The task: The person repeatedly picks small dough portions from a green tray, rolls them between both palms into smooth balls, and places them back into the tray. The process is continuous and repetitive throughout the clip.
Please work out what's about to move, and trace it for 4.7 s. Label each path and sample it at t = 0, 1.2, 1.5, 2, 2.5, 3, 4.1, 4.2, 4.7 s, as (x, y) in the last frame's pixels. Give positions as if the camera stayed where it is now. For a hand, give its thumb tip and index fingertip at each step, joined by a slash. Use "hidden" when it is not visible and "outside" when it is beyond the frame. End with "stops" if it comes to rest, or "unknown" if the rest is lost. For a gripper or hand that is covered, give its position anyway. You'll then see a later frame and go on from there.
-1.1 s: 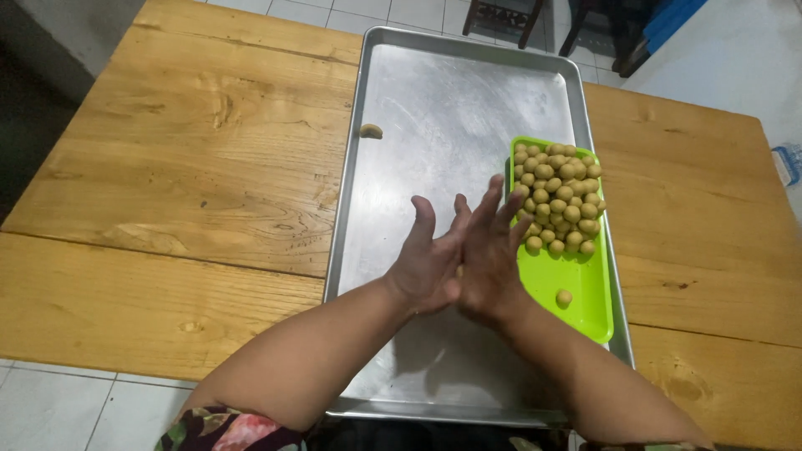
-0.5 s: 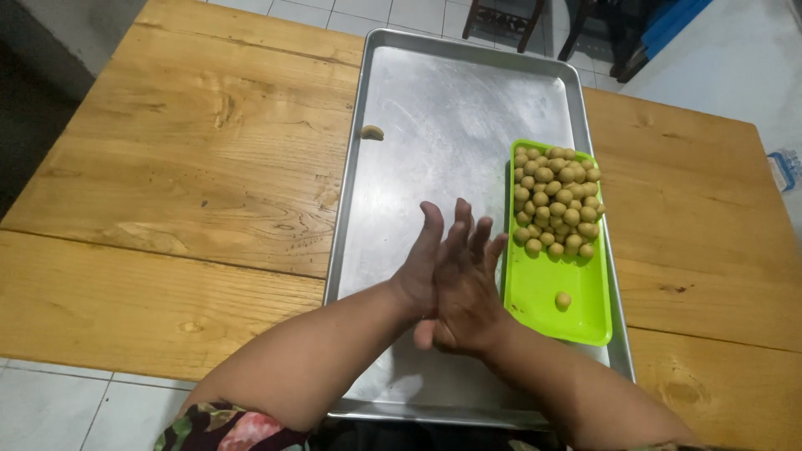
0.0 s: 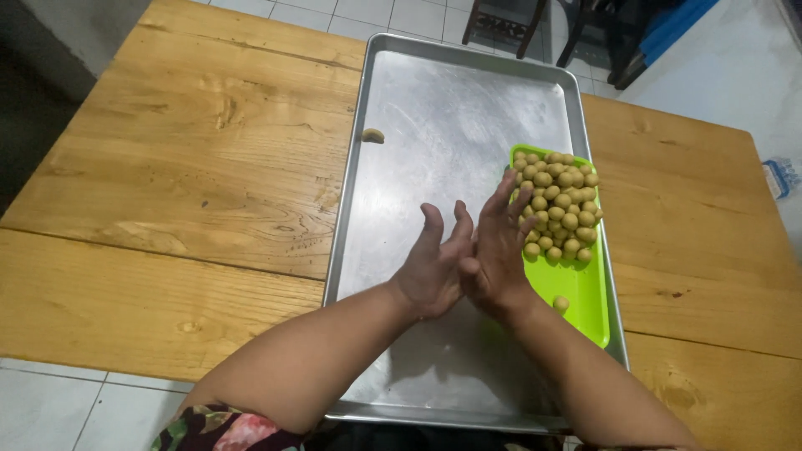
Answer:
dough piece shaped into a crescent: hidden hidden hidden hidden (437, 259) (446, 254) (368, 154) stops
left hand: (429, 196)/(483, 193) (417, 197)/(479, 191) (411, 198)/(476, 192) (405, 198)/(473, 193) (386, 187)/(442, 185) (452, 202)/(453, 173) (372, 194)/(364, 189) (372, 196)/(360, 194) (371, 196)/(357, 192)
right hand: (465, 273)/(510, 180) (441, 303)/(491, 195) (445, 282)/(497, 181) (437, 283)/(487, 184) (439, 270)/(441, 249) (446, 261)/(442, 256) (375, 157)/(378, 146) (373, 159)/(375, 147) (375, 164)/(380, 151)

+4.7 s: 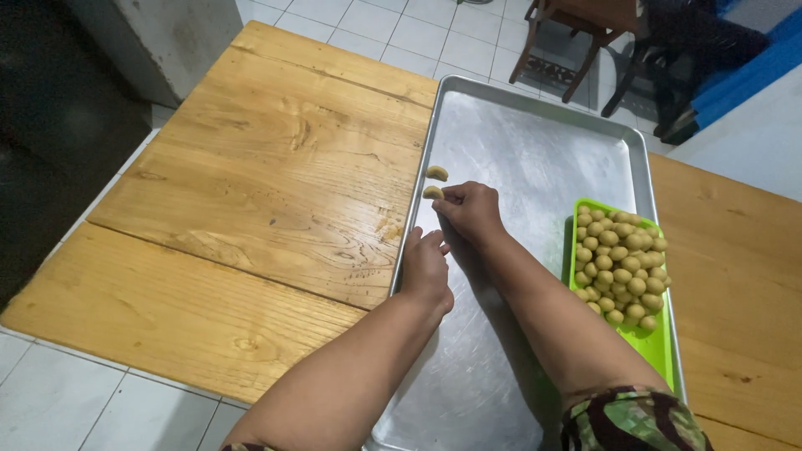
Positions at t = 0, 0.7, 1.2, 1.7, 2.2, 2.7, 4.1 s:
left hand: (437, 236)/(419, 229) (495, 255)/(496, 255) (531, 278)/(524, 281) (588, 289)/(583, 294) (550, 246)/(613, 269) (534, 318)/(586, 241) (496, 244)/(550, 251)
right hand: (438, 203)/(443, 190) (546, 217)/(540, 211) (611, 254)/(616, 241) (618, 259)/(641, 248) (570, 308)/(567, 233) (522, 373)/(564, 272) (535, 335)/(600, 244)

